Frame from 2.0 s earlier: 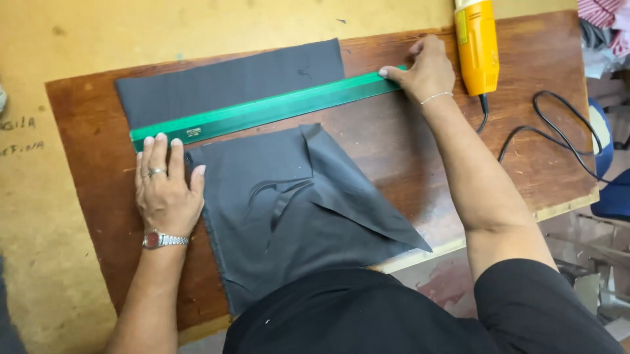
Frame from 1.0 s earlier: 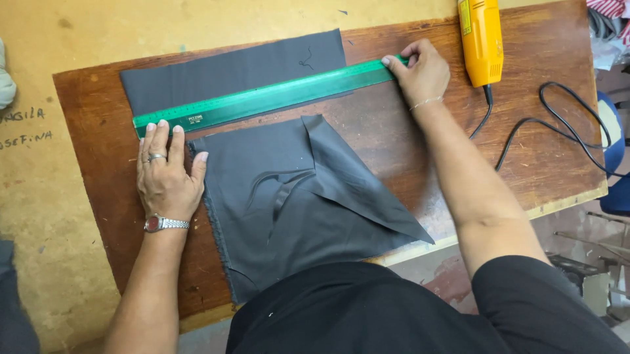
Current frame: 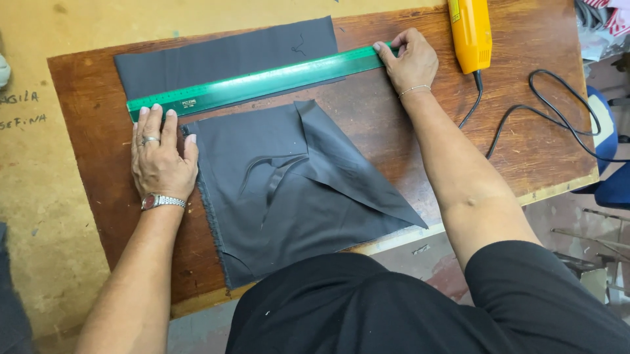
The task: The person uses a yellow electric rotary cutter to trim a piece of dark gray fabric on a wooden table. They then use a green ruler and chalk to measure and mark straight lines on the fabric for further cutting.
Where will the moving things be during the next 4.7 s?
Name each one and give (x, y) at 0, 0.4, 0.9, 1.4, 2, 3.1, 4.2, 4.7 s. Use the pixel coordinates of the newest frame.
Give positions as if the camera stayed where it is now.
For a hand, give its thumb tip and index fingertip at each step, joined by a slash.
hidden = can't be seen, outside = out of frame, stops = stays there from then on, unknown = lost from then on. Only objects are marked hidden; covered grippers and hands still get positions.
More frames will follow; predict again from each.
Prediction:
green ruler: (261, 83) (266, 80) (271, 77) (272, 77) (269, 78) (267, 79) (261, 68) (255, 60)
left hand: (191, 135)/(173, 111) (189, 135)/(173, 111) (193, 134)/(174, 110) (193, 134)/(174, 111) (193, 135)/(174, 111) (192, 135)/(173, 112) (195, 136)/(174, 113) (202, 100)/(166, 63)
right hand: (377, 44)/(396, 48) (421, 59)/(429, 50) (411, 84)/(397, 85) (395, 92)/(389, 87) (385, 93)/(386, 85) (370, 92)/(374, 85) (323, 100)/(308, 78) (360, 75)/(363, 48)

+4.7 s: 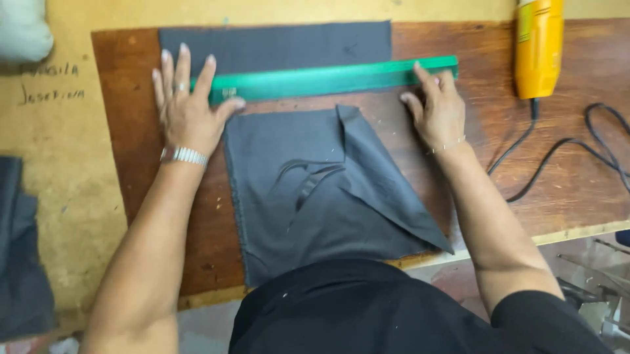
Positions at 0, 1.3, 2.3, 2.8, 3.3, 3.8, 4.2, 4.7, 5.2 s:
green ruler: (320, 82) (291, 122) (291, 122) (291, 122) (291, 122) (291, 122) (299, 6) outside outside
long dark gray fabric strip: (278, 51) hidden hidden hidden outside outside outside (261, 10) (267, 13)
dark gray fabric panel with frayed edge: (320, 192) (332, 208) (322, 198) stops
dark gray fabric offcut: (384, 177) (393, 146) (413, 179) (428, 159) (450, 154) (459, 161) (480, 162) stops
left hand: (243, 101)/(211, 57) (240, 208)/(234, 194) unknown
right hand: (408, 92)/(417, 65) (448, 165)/(444, 159) (476, 215)/(479, 212) (495, 189)/(497, 185) (546, 178)/(546, 165) (489, 173)/(496, 162) (375, 150)/(376, 138) (369, 1)/outside (337, 9)/(337, 5)

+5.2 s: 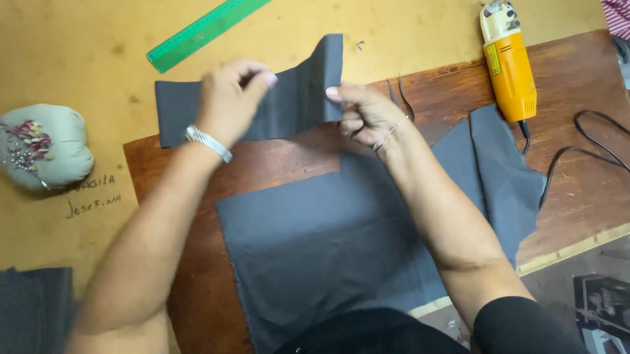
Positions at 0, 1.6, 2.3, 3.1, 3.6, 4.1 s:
long dark gray fabric strip: (268, 106) (130, 338) (132, 332) (136, 339) (138, 335) (180, 305)
left hand: (268, 74)/(266, 68) outside/(14, 347) (274, 243)/(288, 221) (318, 223)/(342, 202) (309, 220)/(343, 194) (167, 265)/(160, 253)
right hand: (328, 93)/(328, 88) (329, 251)/(336, 227) (330, 279)/(319, 260) (371, 240)/(360, 215) (382, 279)/(367, 250) (376, 274)/(370, 265)

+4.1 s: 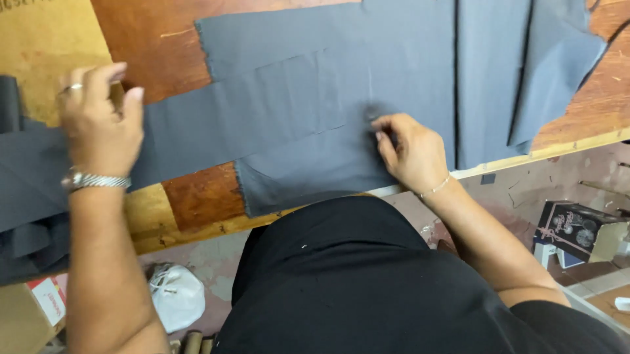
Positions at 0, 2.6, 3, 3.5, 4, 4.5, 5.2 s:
long dark gray fabric strip: (157, 140) (155, 96) (150, 104) (169, 108) (254, 152) (248, 106) (238, 105)
dark gray fabric offcut: (522, 79) outside outside stops
left hand: (137, 89)/(125, 68) (147, 96)/(108, 54) (151, 103)/(125, 86) (121, 113)/(94, 113) (165, 178)/(159, 175) (133, 109)/(130, 104) (195, 102)/(174, 62)
right hand: (382, 135)/(377, 126) outside (284, 62)/(298, 59) (294, 72)/(303, 63) (442, 110)/(453, 94) (475, 52)/(486, 35) outside

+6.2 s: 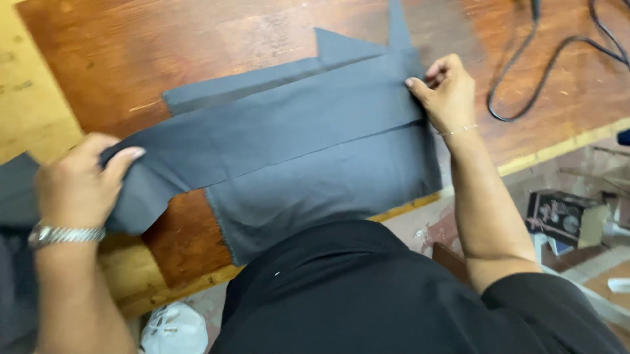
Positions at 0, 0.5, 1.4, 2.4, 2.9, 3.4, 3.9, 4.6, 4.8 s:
green ruler: hidden hidden hidden outside outside outside (300, 126) (299, 85) (307, 84)
long dark gray fabric strip: (217, 146) (209, 145) (211, 145) (38, 149) stops
right hand: (411, 82)/(431, 79) (413, 81)/(419, 73) (412, 85)/(417, 74) (347, 120)/(342, 103) (374, 127)/(368, 111) (403, 126)/(402, 106) (407, 116)/(425, 74) (409, 66)/(422, 31) (416, 68)/(427, 34)

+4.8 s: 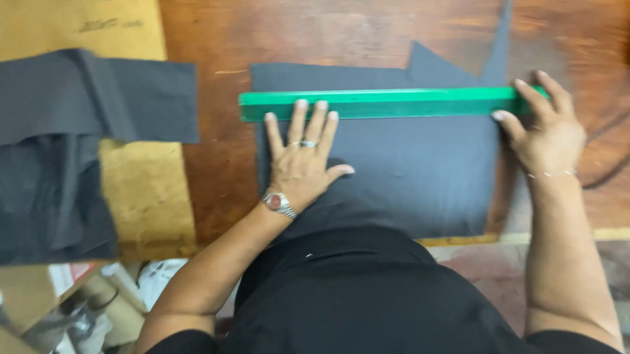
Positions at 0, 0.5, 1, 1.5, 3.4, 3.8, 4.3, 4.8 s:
green ruler: (392, 103) (403, 105) (412, 106) (399, 101) (370, 151) (403, 124) (389, 107) (398, 206)
left hand: (353, 170)/(336, 115) (355, 168)/(345, 116) (355, 166)/(344, 115) (356, 168)/(346, 113) (339, 148)/(335, 110) (292, 76)/(285, 61) (291, 61)/(280, 60) (281, 124)/(258, 124)
right hand: (496, 114)/(521, 84) (503, 115)/(529, 88) (510, 116)/(536, 90) (507, 115)/(533, 86) (531, 152)/(548, 141) (480, 134)/(505, 98) unknown

